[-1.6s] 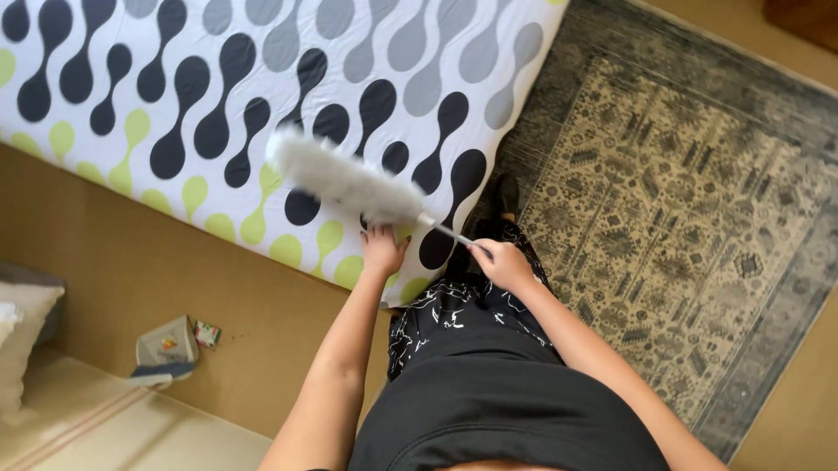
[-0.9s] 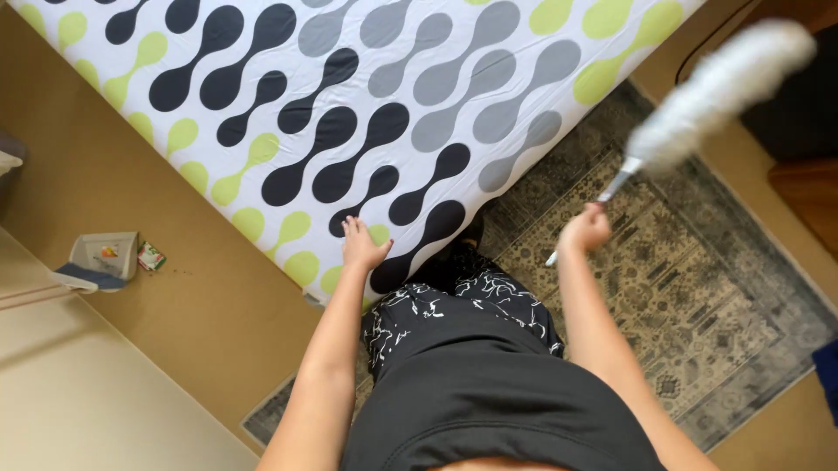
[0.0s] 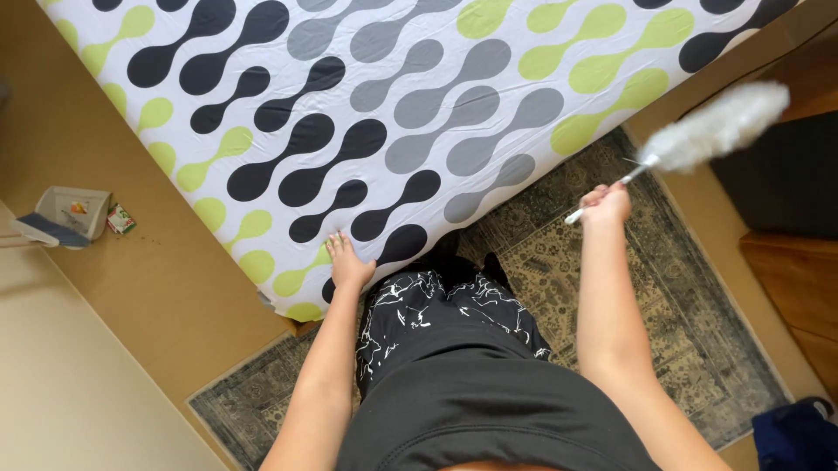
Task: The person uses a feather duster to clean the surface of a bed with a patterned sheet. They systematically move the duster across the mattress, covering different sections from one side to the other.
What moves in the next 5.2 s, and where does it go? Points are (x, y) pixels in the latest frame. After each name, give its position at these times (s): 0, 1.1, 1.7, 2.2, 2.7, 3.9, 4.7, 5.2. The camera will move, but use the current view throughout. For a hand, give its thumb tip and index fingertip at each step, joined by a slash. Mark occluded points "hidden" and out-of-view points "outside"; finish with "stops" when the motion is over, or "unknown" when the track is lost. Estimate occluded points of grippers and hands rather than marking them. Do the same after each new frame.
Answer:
white feather duster: (694, 140) (661, 154) (493, 175) (473, 132) (482, 154) (740, 91) (662, 89) (622, 70)
left hand: (372, 261)/(339, 231) (384, 256)/(336, 228) (383, 257)/(335, 229) (379, 255)/(334, 229) (380, 258)/(334, 231) (384, 245)/(339, 233) (526, 202)/(501, 156) (532, 205)/(511, 149)
right hand: (617, 180)/(607, 186) (579, 236)/(577, 226) (525, 280)/(521, 279) (473, 232)/(475, 224) (504, 258)/(501, 244) (659, 159)/(659, 151) (670, 196)/(666, 182) (639, 182)/(632, 170)

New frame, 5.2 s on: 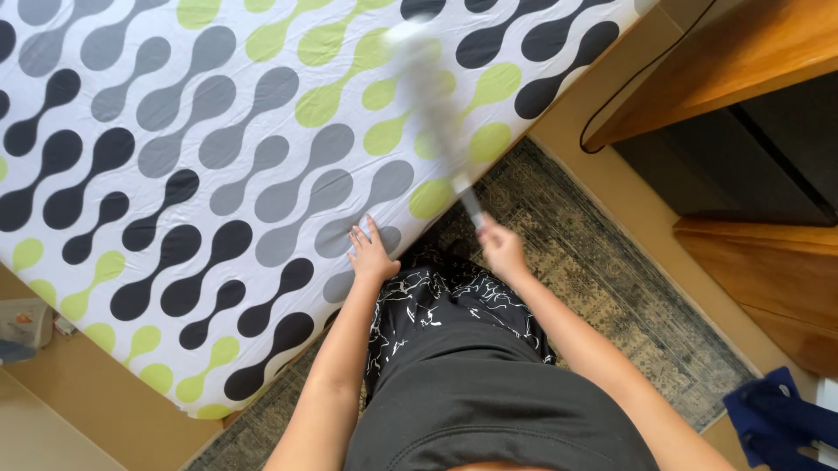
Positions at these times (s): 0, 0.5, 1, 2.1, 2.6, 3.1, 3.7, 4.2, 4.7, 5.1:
white feather duster: (441, 131) (580, 87) (425, 84) (376, 137) outside (419, 105) outside (508, 61) outside (491, 54)
left hand: (397, 266)/(364, 217) (400, 250)/(366, 215) (396, 225)/(356, 192) (415, 195)/(381, 172) (472, 150)/(444, 115) (471, 153)/(449, 132) (470, 149)/(444, 115) (470, 149)/(442, 114) (473, 152)/(443, 114) (461, 156)/(441, 113)
right hand: (484, 233)/(476, 221) (554, 187)/(544, 191) (452, 194)/(447, 188) (484, 149)/(471, 141) (580, 26)/(575, 23) (530, 119)/(518, 112) (647, 58)/(641, 56) (592, 140)/(582, 141) (636, 103)/(619, 103) (570, 129)/(566, 126)

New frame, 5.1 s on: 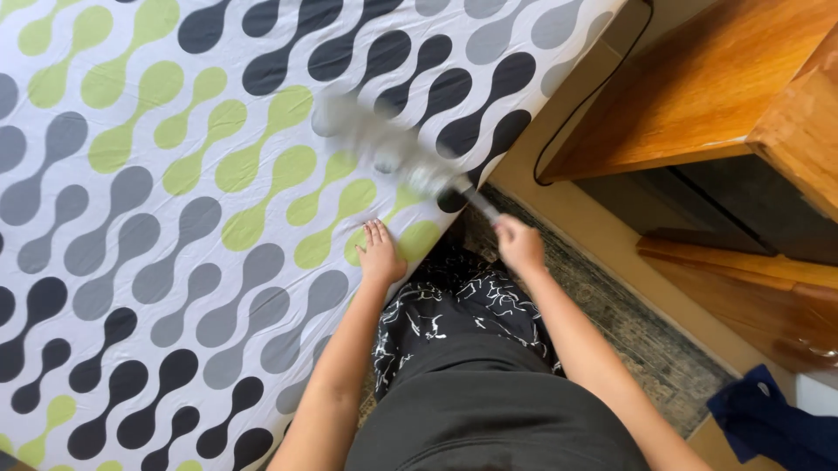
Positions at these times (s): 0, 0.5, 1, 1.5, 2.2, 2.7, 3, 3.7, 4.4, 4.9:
white feather duster: (412, 160) (577, 95) (377, 188) (617, 4) (725, 34) (471, 135) outside (434, 164) (504, 19) outside
left hand: (399, 258)/(373, 219) (393, 267)/(374, 224) (404, 264)/(377, 228) (441, 216)/(396, 199) (511, 198)/(489, 154) (512, 194)/(483, 156) (518, 194)/(481, 155) (518, 187)/(482, 159) (515, 185)/(483, 153) (504, 209)/(477, 182)
right hand: (499, 225)/(496, 220) (545, 210)/(538, 209) (487, 221)/(477, 211) (597, 120)/(589, 124) (663, 118)/(653, 115) (587, 146)/(573, 137) (651, 68)/(646, 75) (534, 140)/(522, 137) (560, 105)/(556, 110) (581, 64)/(572, 60)

